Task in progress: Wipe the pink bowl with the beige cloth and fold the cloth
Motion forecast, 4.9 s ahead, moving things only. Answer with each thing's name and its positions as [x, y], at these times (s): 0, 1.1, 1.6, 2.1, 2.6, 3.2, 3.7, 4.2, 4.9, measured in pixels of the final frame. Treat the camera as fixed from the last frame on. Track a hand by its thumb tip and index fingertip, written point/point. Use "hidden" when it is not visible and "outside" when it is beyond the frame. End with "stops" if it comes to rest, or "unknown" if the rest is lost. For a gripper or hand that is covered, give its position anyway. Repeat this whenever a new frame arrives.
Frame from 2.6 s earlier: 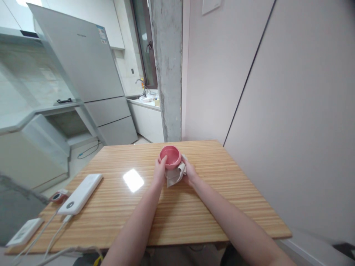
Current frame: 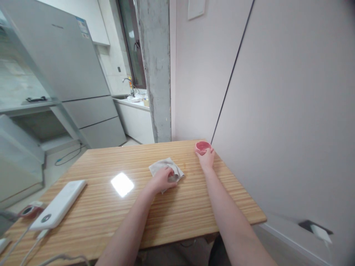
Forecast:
beige cloth: [166, 171] [162, 164] [163, 166] [161, 165] [160, 168] [164, 168] [215, 180] [218, 179] [218, 179]
left hand: [177, 184]/[173, 178] [141, 160]/[139, 158] [144, 169]/[142, 168] [142, 166]/[138, 157] [169, 174]/[175, 168] [157, 158]/[160, 161] [163, 166]/[164, 168] [163, 171]/[166, 171] [164, 171]/[166, 171]
right hand: [197, 152]/[204, 150] [184, 156]/[186, 149] [185, 164]/[183, 156] [177, 167]/[178, 159] [175, 164]/[169, 161] [158, 176]/[161, 173] [210, 181]/[216, 179] [156, 167]/[153, 165] [158, 168]/[156, 163]

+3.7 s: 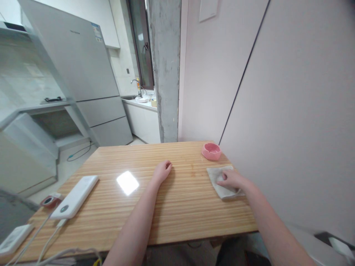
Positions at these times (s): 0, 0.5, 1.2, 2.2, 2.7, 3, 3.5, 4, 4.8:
pink bowl: [211, 151] [211, 151] [211, 151] [168, 155] [117, 159] stops
beige cloth: [225, 182] [229, 181] [229, 181] [229, 181] [229, 181] [234, 178] [170, 183] [112, 188] [104, 194]
left hand: [171, 165]/[172, 168] [170, 170]/[173, 170] [172, 170]/[173, 171] [169, 167]/[170, 163] [124, 164]/[120, 162] [124, 165]/[121, 162] [161, 172]/[156, 159] [117, 182]/[115, 174] [178, 163]/[181, 163]
right hand: [219, 183]/[225, 181] [164, 166]/[161, 164] [166, 167]/[164, 163] [170, 167]/[168, 162] [193, 162]/[193, 159] [203, 164]/[203, 165] [174, 161]/[172, 159] [179, 158]/[178, 159] [175, 161]/[173, 158]

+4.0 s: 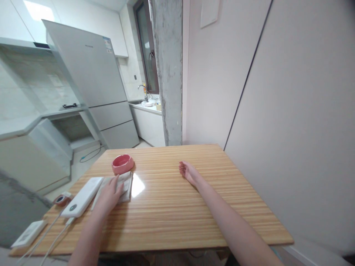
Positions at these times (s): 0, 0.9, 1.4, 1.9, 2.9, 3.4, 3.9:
pink bowl: [123, 164] [123, 164] [123, 164] [143, 166] [179, 169] [179, 169] [180, 165]
beige cloth: [116, 190] [108, 195] [108, 195] [108, 195] [108, 195] [143, 192] [160, 186]
left hand: [122, 184]/[120, 176] [181, 167]/[184, 167] [168, 163]/[171, 160] unknown
right hand: [182, 162]/[181, 163] [178, 165]/[176, 162] [176, 166]/[177, 159] [183, 161]/[181, 160] [184, 164]/[183, 159] [186, 159]/[183, 160] [171, 179]/[169, 165]

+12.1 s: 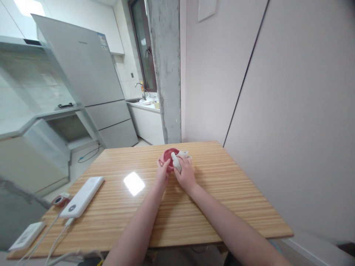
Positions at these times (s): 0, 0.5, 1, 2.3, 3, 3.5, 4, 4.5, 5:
pink bowl: [170, 158] [167, 157] [168, 159] [171, 159] [174, 164] stops
beige cloth: [179, 160] [174, 164] [176, 162] [183, 156] [183, 154] [181, 152] [182, 152] stops
left hand: [171, 158]/[166, 156] [164, 155]/[162, 154] [167, 157]/[167, 157] [161, 156]/[168, 154] [167, 157]/[173, 157] stops
right hand: [176, 166]/[175, 157] [171, 171]/[169, 160] [173, 168]/[171, 160] [183, 158]/[181, 153] [185, 157]/[180, 155] [184, 156]/[179, 155] [184, 158]/[178, 155] [186, 159]/[180, 157] [188, 156]/[183, 155]

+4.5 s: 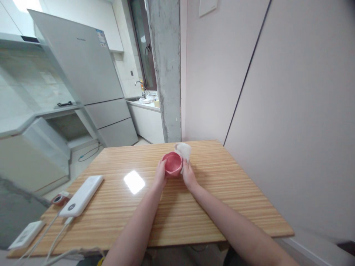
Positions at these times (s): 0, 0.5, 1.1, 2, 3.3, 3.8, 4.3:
pink bowl: [173, 164] [175, 164] [172, 163] [177, 165] [171, 160] [161, 157] [175, 155]
beige cloth: [184, 151] [183, 151] [181, 168] [186, 155] [181, 168] [172, 172] [176, 173]
left hand: [168, 159]/[168, 157] [168, 157]/[170, 156] [164, 157]/[167, 155] [172, 159]/[173, 159] [166, 157]/[169, 156] [154, 155]/[155, 153] [165, 154]/[168, 152]
right hand: [185, 158]/[180, 156] [188, 155]/[183, 155] [182, 159]/[178, 157] [186, 157]/[183, 156] [182, 158]/[178, 157] [178, 163]/[179, 161] [176, 165]/[177, 162]

